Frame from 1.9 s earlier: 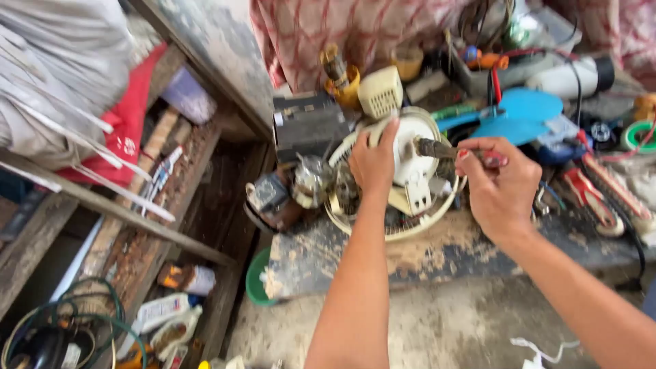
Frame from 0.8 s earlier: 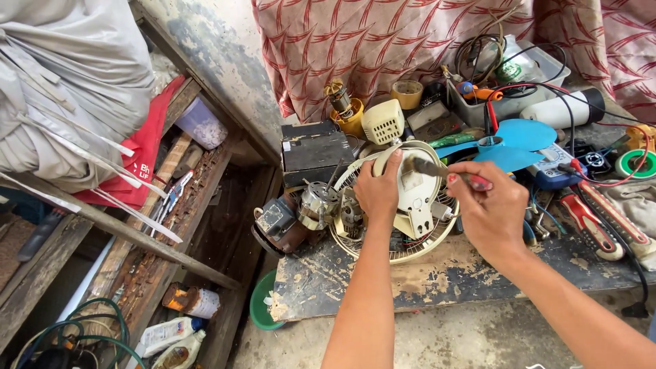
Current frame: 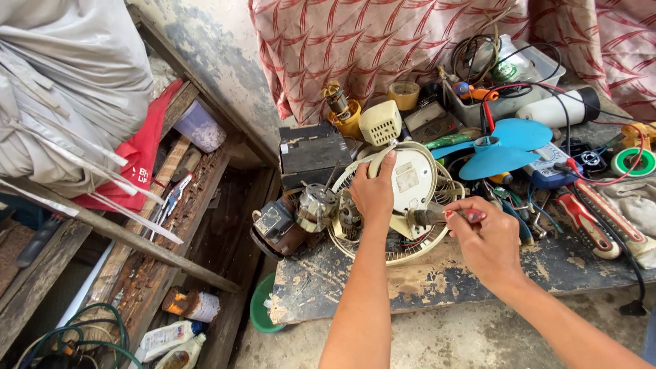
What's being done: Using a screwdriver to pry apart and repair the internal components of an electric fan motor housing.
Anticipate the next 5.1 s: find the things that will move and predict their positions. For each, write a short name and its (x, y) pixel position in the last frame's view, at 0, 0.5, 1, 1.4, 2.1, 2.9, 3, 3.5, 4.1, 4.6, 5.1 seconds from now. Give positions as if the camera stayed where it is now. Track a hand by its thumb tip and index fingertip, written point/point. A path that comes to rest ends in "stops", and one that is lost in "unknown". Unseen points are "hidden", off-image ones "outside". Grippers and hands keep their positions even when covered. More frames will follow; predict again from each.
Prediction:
small red-handled paintbrush: (446, 216) (446, 213) (447, 219) (444, 200) (451, 217) (443, 174) (448, 189) (447, 171) (446, 171) (439, 178) (446, 200)
right hand: (455, 221)/(446, 216) (454, 216)/(444, 211) (455, 220)/(446, 215) (453, 201)/(446, 194) (459, 216)/(452, 211) (450, 176)/(444, 169) (454, 193)/(450, 185) (455, 172)/(450, 166) (454, 174)/(447, 168) (445, 179)/(436, 175) (452, 197)/(444, 192)

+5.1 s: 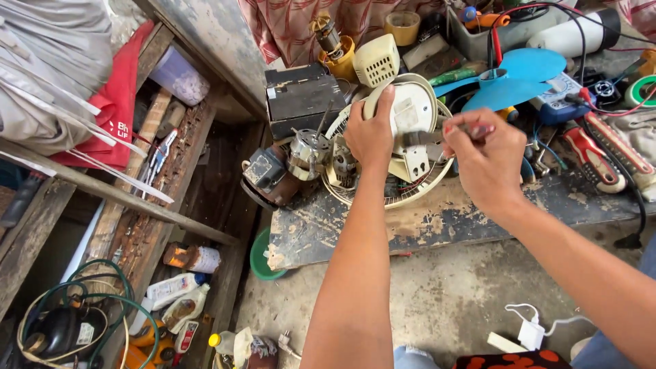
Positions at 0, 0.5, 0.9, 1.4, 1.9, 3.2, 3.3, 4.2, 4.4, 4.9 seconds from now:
small red-handled paintbrush: (445, 136) (441, 150) (462, 115) (440, 107) (451, 102) (453, 132) (444, 147) (460, 114) (443, 149) (444, 120)
left hand: (394, 85)/(379, 103) (394, 88)/(378, 106) (394, 88)/(378, 107) (394, 87)/(379, 108) (391, 87)/(376, 108) (384, 92)/(375, 105) (386, 91)/(374, 108) (384, 90)/(374, 107) stops
right hand: (452, 132)/(443, 127) (450, 147)/(440, 144) (473, 112)/(465, 108) (445, 111)/(441, 102) (456, 106)/(451, 96) (457, 138)/(453, 130) (453, 151)/(447, 147) (467, 123)/(460, 117) (450, 146)/(442, 145) (449, 122)/(444, 118)

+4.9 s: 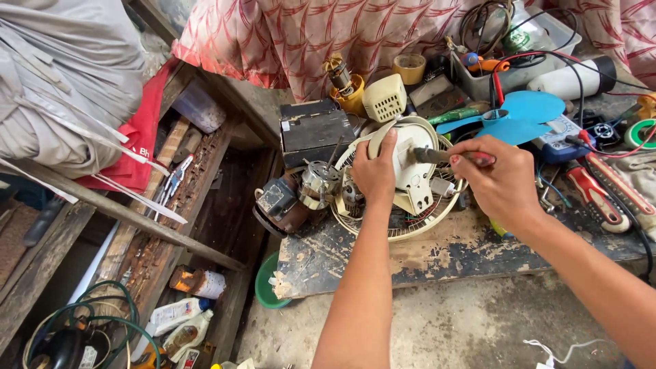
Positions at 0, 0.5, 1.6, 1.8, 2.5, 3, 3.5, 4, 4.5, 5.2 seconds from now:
small red-handled paintbrush: (450, 157) (495, 136) (448, 184) (445, 182) (444, 175) (463, 162) (461, 157) (468, 151) (460, 162) (464, 158)
cream plastic fan base housing: (409, 161) (403, 166) (408, 192) (408, 188) (415, 184) (416, 183) (426, 186) stops
left hand: (392, 132)/(385, 141) (434, 188)/(414, 149) (399, 193)/(380, 201) (401, 181)/(382, 192) (407, 194)/(392, 176) (405, 192)/(385, 180) (415, 193)/(397, 182) (409, 192)/(396, 183) (407, 190)/(390, 181) (412, 193)/(397, 185)
right hand: (455, 159)/(450, 154) (505, 134)/(504, 130) (452, 183)/(446, 177) (451, 184)/(447, 175) (449, 169)/(443, 170) (474, 152)/(464, 153) (472, 145)/(465, 146) (477, 141)/(468, 144) (465, 160)/(458, 161) (476, 145)/(471, 147)

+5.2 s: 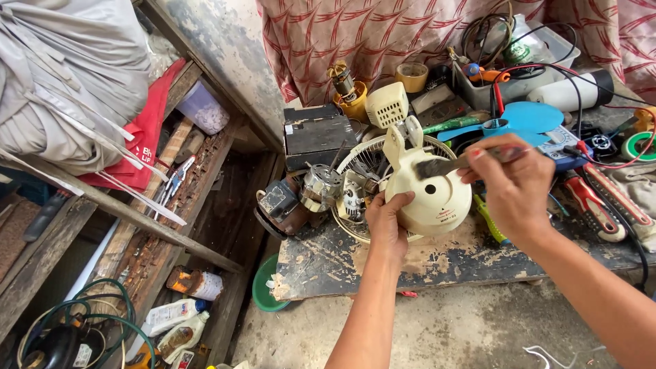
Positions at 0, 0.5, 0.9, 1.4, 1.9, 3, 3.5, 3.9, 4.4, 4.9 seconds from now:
small red-handled paintbrush: (463, 162) (465, 161) (460, 166) (465, 161) (455, 184) (466, 186) (470, 175) (453, 184) (463, 169) (461, 159)
left hand: (412, 196)/(397, 188) (409, 197)/(394, 189) (409, 197)/(394, 188) (411, 196)/(396, 187) (404, 194)/(387, 186) (404, 195)/(390, 195) (402, 197)/(386, 198) (402, 197)/(387, 197) stops
right hand: (476, 149)/(471, 151) (473, 147)/(467, 150) (466, 153)/(460, 159) (473, 149)/(468, 151) (458, 171)/(454, 179) (469, 171)/(464, 179) (470, 162)/(466, 169) (458, 174)/(452, 181) (468, 158)/(464, 160) (467, 150)/(464, 155)

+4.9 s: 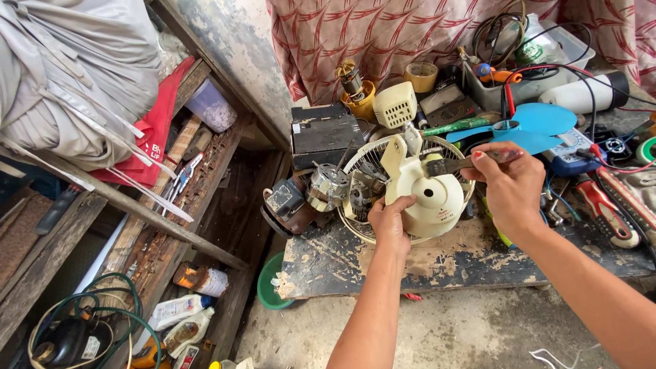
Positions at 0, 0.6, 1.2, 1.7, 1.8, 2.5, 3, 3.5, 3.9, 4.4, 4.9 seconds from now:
small red-handled paintbrush: (469, 162) (462, 163) (469, 179) (453, 182) (449, 190) (457, 192) (474, 190) (482, 202) (490, 183) (434, 163) (433, 167)
right hand: (476, 152)/(473, 157) (469, 156)/(466, 151) (473, 169)/(467, 171) (457, 176)/(454, 172) (453, 187)/(450, 181) (463, 183)/(455, 186) (481, 178)/(478, 181) (491, 195)/(490, 192) (496, 171)/(495, 176) (438, 164)/(433, 155) (439, 160)/(431, 156)

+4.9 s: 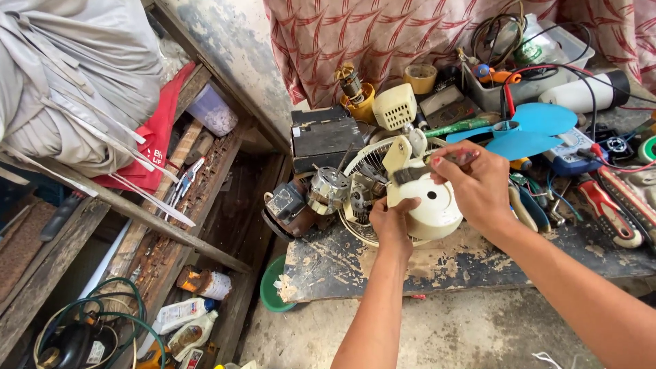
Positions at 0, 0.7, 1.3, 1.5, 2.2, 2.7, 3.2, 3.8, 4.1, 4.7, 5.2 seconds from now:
small red-handled paintbrush: (432, 168) (449, 183) (462, 183) (475, 181) (486, 176) (474, 184) (488, 181) (475, 192) (479, 189) (481, 176) (487, 176)
left hand: (421, 199)/(400, 196) (410, 198)/(394, 201) (408, 201)/(389, 207) (409, 200)/(390, 208) (415, 196)/(393, 200) stops
right hand: (437, 161)/(429, 158) (455, 181)/(449, 174) (469, 172)/(465, 177) (477, 170)/(474, 174) (490, 162)/(491, 167) (481, 173)/(479, 175) (494, 170)/(493, 173) (483, 181)/(481, 182) (489, 179)/(487, 178) (487, 169)/(485, 166) (492, 168)/(491, 172)

